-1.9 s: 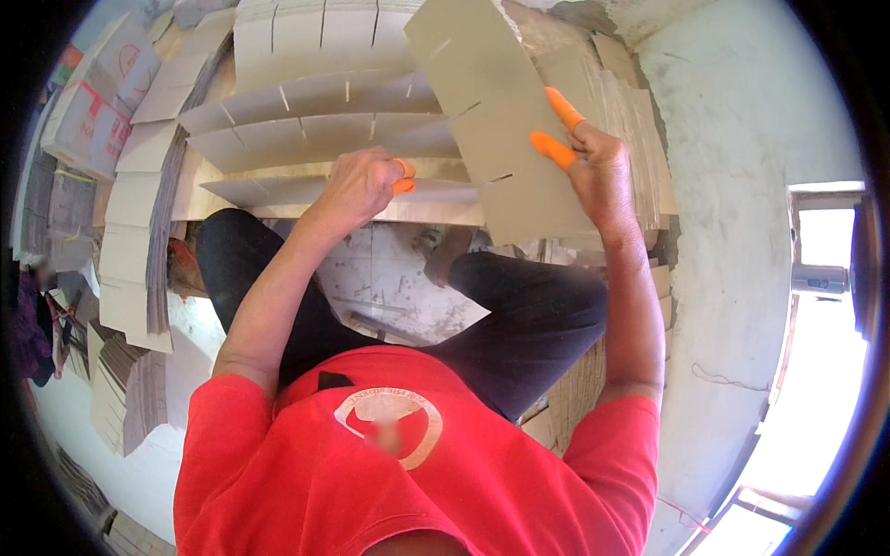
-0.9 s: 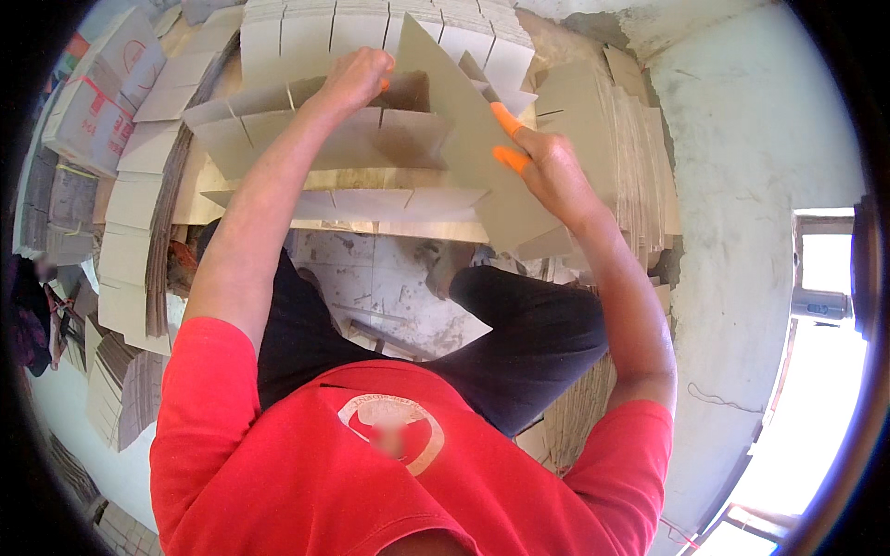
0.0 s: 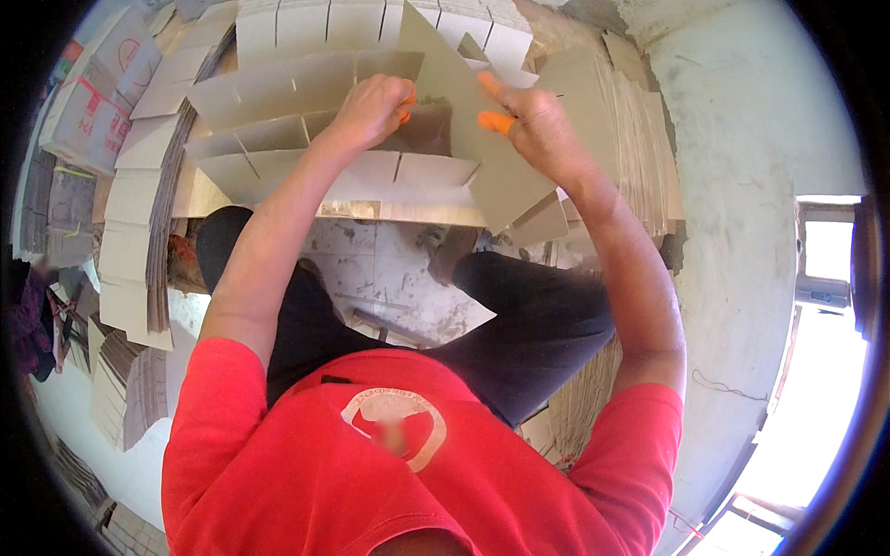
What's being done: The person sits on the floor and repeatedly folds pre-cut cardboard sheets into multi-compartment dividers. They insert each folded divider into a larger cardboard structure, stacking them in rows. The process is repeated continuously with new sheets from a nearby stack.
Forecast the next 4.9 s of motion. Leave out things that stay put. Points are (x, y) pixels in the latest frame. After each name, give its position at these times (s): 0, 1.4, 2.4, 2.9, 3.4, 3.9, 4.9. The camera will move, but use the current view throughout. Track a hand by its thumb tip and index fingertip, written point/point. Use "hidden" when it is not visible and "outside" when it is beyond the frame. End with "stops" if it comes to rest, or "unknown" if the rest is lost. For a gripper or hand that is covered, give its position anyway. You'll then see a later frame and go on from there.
cardboard divider grid: (375, 139) (385, 138) (392, 134) (406, 129) (392, 133) (360, 130) (359, 122)
slotted cardboard strip: (473, 122) (460, 124) (453, 130) (452, 116) stops
slotted cardboard strip: hidden hidden (575, 144) (582, 144) (594, 133) (471, 83) (417, 100)
left hand: (393, 109)/(395, 106) (411, 111)/(411, 91) (404, 119)/(399, 99) (351, 129)/(345, 100) (339, 146)/(328, 117) (356, 176)/(355, 154) (362, 169)/(359, 156)
right hand: (500, 122)/(485, 83) (499, 206)/(507, 141) (483, 204)/(487, 155) (600, 179)/(629, 169) (631, 157)/(641, 168) (523, 127)/(559, 59) (470, 140)/(477, 87)

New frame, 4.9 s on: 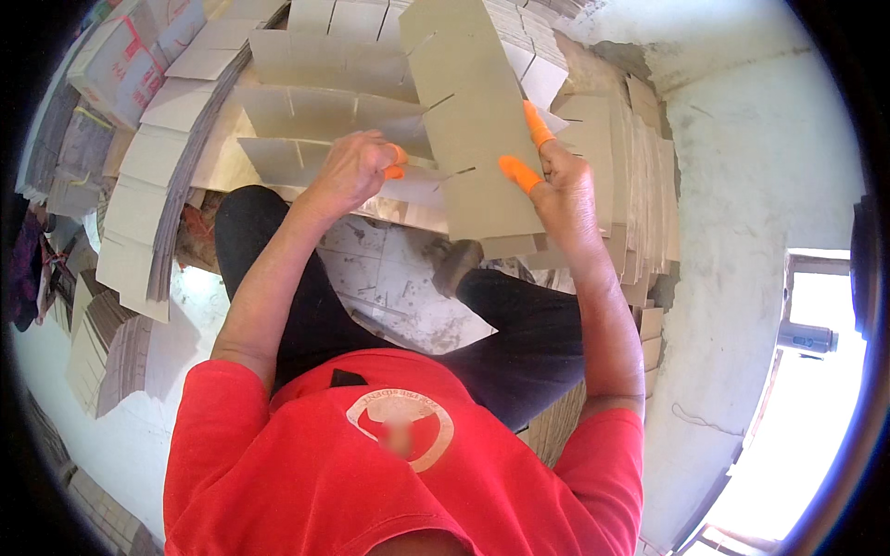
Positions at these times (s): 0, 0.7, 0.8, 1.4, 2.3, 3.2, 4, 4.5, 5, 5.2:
cardboard divider grid: (403, 128) (404, 125) (405, 126) (421, 132) (445, 144) (378, 131) (411, 128) (419, 131) (441, 140) (440, 141)
slotted cardboard strip: (473, 118) (445, 123) (442, 126) (435, 133) stops
slotted cardboard strip: (587, 160) (587, 160) (587, 160) (587, 160) (588, 170) (433, 96) (377, 108) (374, 125) (366, 121) (366, 121)
left hand: (399, 173)/(398, 160) (401, 166)/(399, 157) (402, 166)/(400, 157) (404, 164)/(406, 153) (390, 172)/(390, 131) (340, 161)/(340, 151) (340, 149)/(347, 144) (347, 149)/(347, 140) (338, 156)/(340, 144) (335, 155)/(337, 142)
right hand: (513, 163)/(527, 117) (473, 169)/(474, 129) (469, 170)/(469, 133) (466, 182)/(463, 152) (596, 206)/(630, 188) (477, 145)/(517, 67) (413, 155)/(410, 93) (390, 188)/(386, 128) (612, 193)/(638, 181) (611, 203)/(634, 195)

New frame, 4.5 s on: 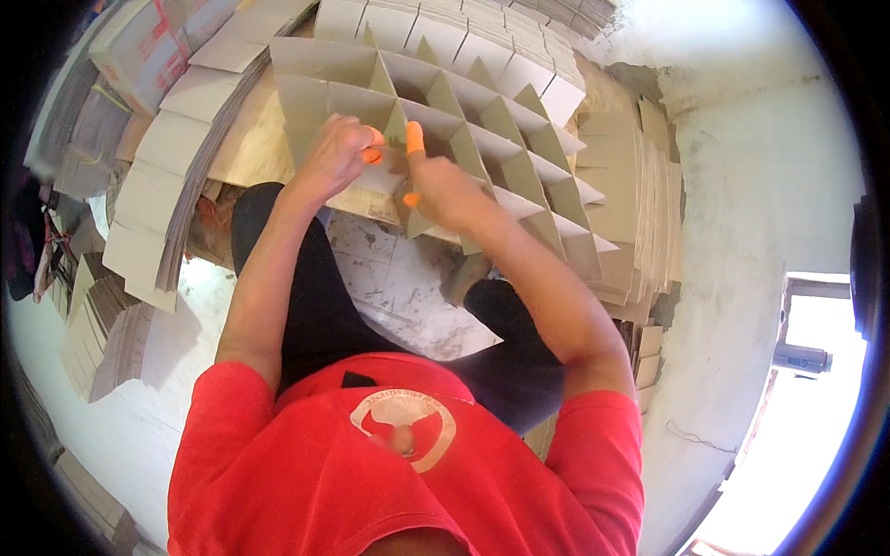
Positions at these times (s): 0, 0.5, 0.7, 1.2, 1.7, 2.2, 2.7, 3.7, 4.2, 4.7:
cardboard divider grid: (442, 142) (462, 152) (461, 152) (452, 154) (360, 125) (438, 146) (435, 140) (439, 127) (426, 129) (429, 138)
slotted cardboard strip: (609, 192) (611, 186) (608, 193) (681, 136) (407, 88) (350, 90) (336, 87) (328, 82) (323, 104) (328, 112)
left hand: (371, 154)/(372, 145) (362, 160)/(364, 148) (359, 159)/(361, 146) (361, 163)/(362, 133) (317, 151)/(317, 126) (318, 142)/(319, 128) (319, 142)/(320, 127) (321, 143)/(321, 126) (322, 136)/(322, 122) (319, 143)/(320, 117)
right hand: (411, 195)/(411, 136) (620, 211)/(645, 200) (617, 221)/(640, 213) (662, 194)/(688, 182) (469, 163)/(497, 88) (419, 153)/(433, 71) (405, 148)/(409, 76) (387, 157)/(396, 90) (368, 150)/(368, 99) (347, 189)/(358, 131)

